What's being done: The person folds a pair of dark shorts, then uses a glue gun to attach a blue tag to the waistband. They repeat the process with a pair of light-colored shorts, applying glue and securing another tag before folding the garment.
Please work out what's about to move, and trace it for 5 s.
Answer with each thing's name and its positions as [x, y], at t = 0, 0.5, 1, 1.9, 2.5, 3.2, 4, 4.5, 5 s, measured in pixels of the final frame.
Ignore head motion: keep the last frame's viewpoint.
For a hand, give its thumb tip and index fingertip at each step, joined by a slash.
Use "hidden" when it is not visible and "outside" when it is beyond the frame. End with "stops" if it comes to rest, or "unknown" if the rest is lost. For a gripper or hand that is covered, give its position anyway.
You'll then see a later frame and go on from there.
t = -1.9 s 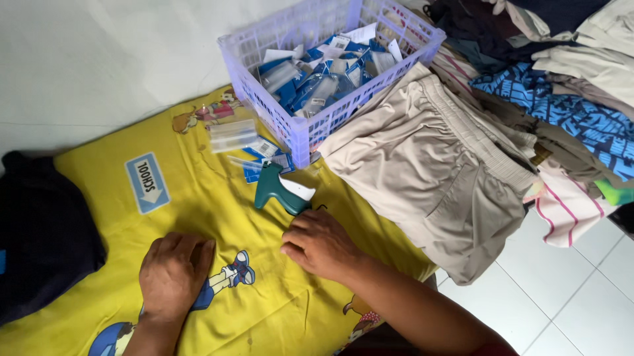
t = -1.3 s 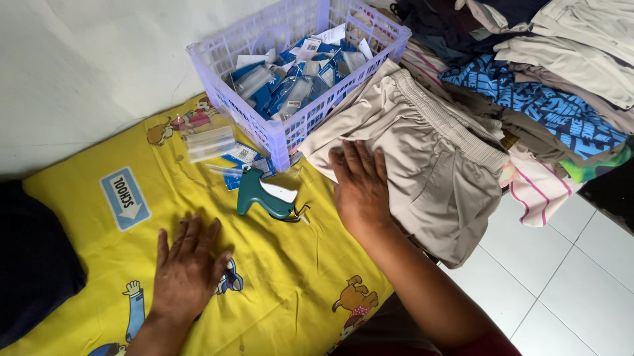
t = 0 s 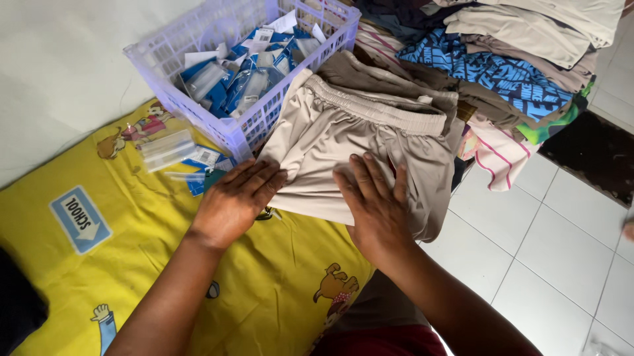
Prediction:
light beige shorts: [357, 153] [323, 184] [244, 240] [209, 268] [206, 275] [109, 318] [122, 306] [119, 306] [128, 303]
left hand: [271, 183]/[285, 175] [215, 206]/[230, 192] [127, 272]/[118, 240] [139, 260]/[141, 254] [111, 292]/[88, 279] [2, 341]/outside [147, 307]/[130, 275] [132, 279]/[127, 274] [138, 263]/[140, 261]
right hand: [353, 218]/[338, 174] [300, 241]/[288, 199] [240, 310]/[212, 255] outside/[189, 304] [232, 206]/[246, 167] [128, 232]/[107, 198] [153, 267]/[151, 253] [152, 242]/[150, 241] [154, 239]/[147, 237]

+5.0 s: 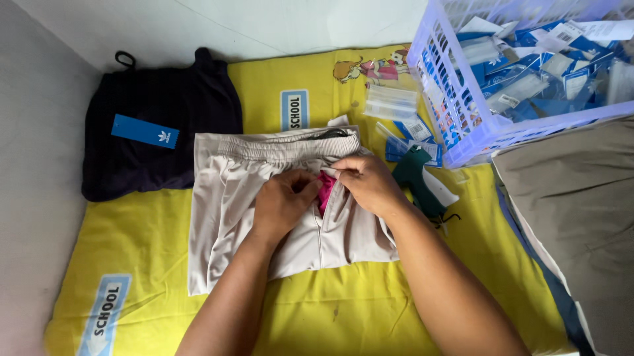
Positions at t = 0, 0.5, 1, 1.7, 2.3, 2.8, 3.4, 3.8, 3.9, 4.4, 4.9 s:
blue Adidas hang tag: [399, 151] [399, 151] hidden hidden [390, 135] [339, 168] [334, 198] [331, 198] stops
left hand: [319, 183]/[319, 182] [313, 187]/[317, 180] [317, 186]/[317, 178] [316, 184]/[319, 175] [315, 181]/[317, 174] [313, 182]/[315, 176] [313, 183]/[314, 170] [322, 181]/[319, 170] [317, 181]/[316, 172] stops
right hand: [338, 172]/[331, 166] [331, 179]/[327, 170] [369, 156]/[362, 149] [392, 153]/[382, 149] [401, 127]/[391, 119] [357, 147]/[364, 129] [332, 173]/[333, 160] [330, 175]/[328, 162] [330, 178]/[327, 161] [335, 177]/[330, 163] [338, 179]/[332, 165]

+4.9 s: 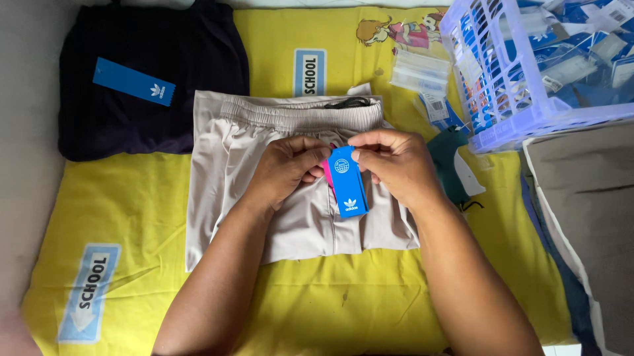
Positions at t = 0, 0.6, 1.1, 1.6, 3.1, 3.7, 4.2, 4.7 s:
green tagging gun: [452, 163] [452, 163] [452, 163] [452, 163] [444, 160] [449, 155] [420, 147] [357, 173]
blue Adidas hang tag: hidden [417, 120] [433, 123] stops
left hand: [329, 155]/[328, 149] [323, 155]/[324, 147] [330, 153]/[328, 142] [329, 152]/[320, 129] [320, 158]/[316, 119] [321, 157]/[314, 114] [319, 157]/[311, 115] [322, 160]/[304, 108]
right hand: [359, 158]/[353, 141] [444, 108]/[446, 91] [345, 158]/[345, 144] [347, 152]/[345, 139] [431, 172]/[453, 145] [446, 170]/[462, 136] [419, 169]/[413, 122] [369, 185]/[348, 146]

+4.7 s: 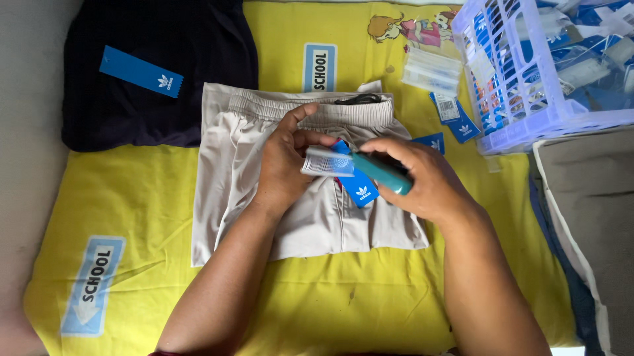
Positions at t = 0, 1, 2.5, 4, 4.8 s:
light beige shorts: [309, 186] [309, 188] [308, 188] [303, 190] [299, 193]
green tagging gun: [380, 172] [360, 177] [367, 180] [368, 185] [367, 188]
blue Adidas hang tag: [357, 181] [350, 188] [348, 187] [346, 194] [347, 197]
left hand: [333, 157]/[316, 104] [331, 152]/[320, 97] [336, 151]/[306, 100] [337, 171]/[324, 100] [336, 178]/[328, 109]
right hand: [381, 184]/[361, 144] [372, 186]/[353, 142] [359, 167]/[359, 146] [349, 174]/[359, 166] [350, 177]/[362, 173]

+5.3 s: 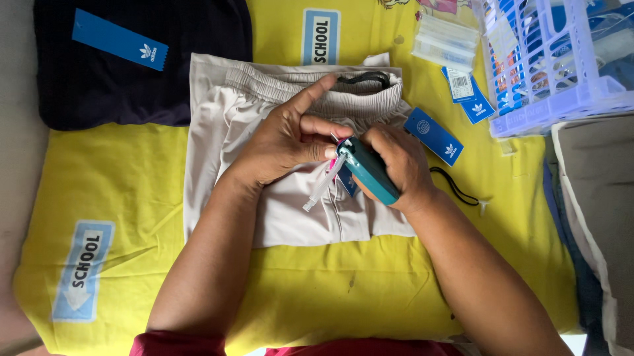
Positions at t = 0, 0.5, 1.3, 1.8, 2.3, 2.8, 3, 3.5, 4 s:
light beige shorts: [295, 174] [296, 174] [304, 174] [304, 170] [313, 153] [313, 154] [312, 156] [316, 155] [306, 148]
green tagging gun: [369, 170] [368, 167] [402, 155] [448, 112] [449, 101] [465, 103] [451, 130] [465, 145] [478, 158]
blue Adidas hang tag: [348, 180] [347, 177] [345, 165] [341, 151] stops
left hand: [338, 158]/[329, 79] [332, 166]/[325, 78] [333, 144]/[295, 58] [323, 129]/[307, 79] [222, 116]/[191, 103] [228, 124]/[207, 119] [222, 110]/[205, 114] [242, 125]/[218, 102] [218, 117]/[203, 87]
right hand: [354, 157]/[366, 154] [354, 156]/[362, 142] [398, 156]/[401, 134] [443, 119]/[467, 93] [442, 120]/[463, 85] [483, 136]/[475, 78] [467, 148]/[463, 108] [420, 149]/[434, 107] [356, 102]/[364, 61]

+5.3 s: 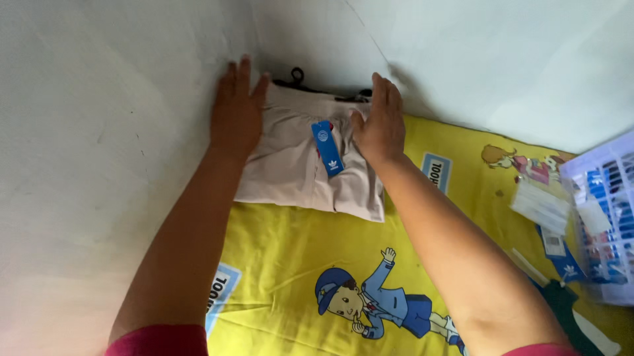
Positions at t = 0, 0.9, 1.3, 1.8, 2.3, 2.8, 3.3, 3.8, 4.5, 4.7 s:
light beige shorts: [307, 153] [316, 148] [312, 134] [300, 136] [309, 134] [312, 137] [315, 136] [323, 138] [323, 148] [323, 148]
left hand: [252, 103]/[264, 74] [267, 95]/[260, 98] [293, 91]/[287, 66] [305, 151]/[285, 109] [303, 169]/[281, 125] [308, 123]/[293, 92] [326, 127]/[299, 91] [322, 132]/[298, 97] [345, 197]/[350, 161] [374, 240]/[363, 187]
right hand: [354, 110]/[377, 76] [356, 113]/[367, 104] [355, 102]/[375, 73] [315, 150]/[338, 113] [304, 183]/[319, 137] [317, 133]/[338, 103] [331, 137]/[352, 106] [319, 166]/[332, 128] [422, 254]/[436, 221] [438, 263]/[455, 234]

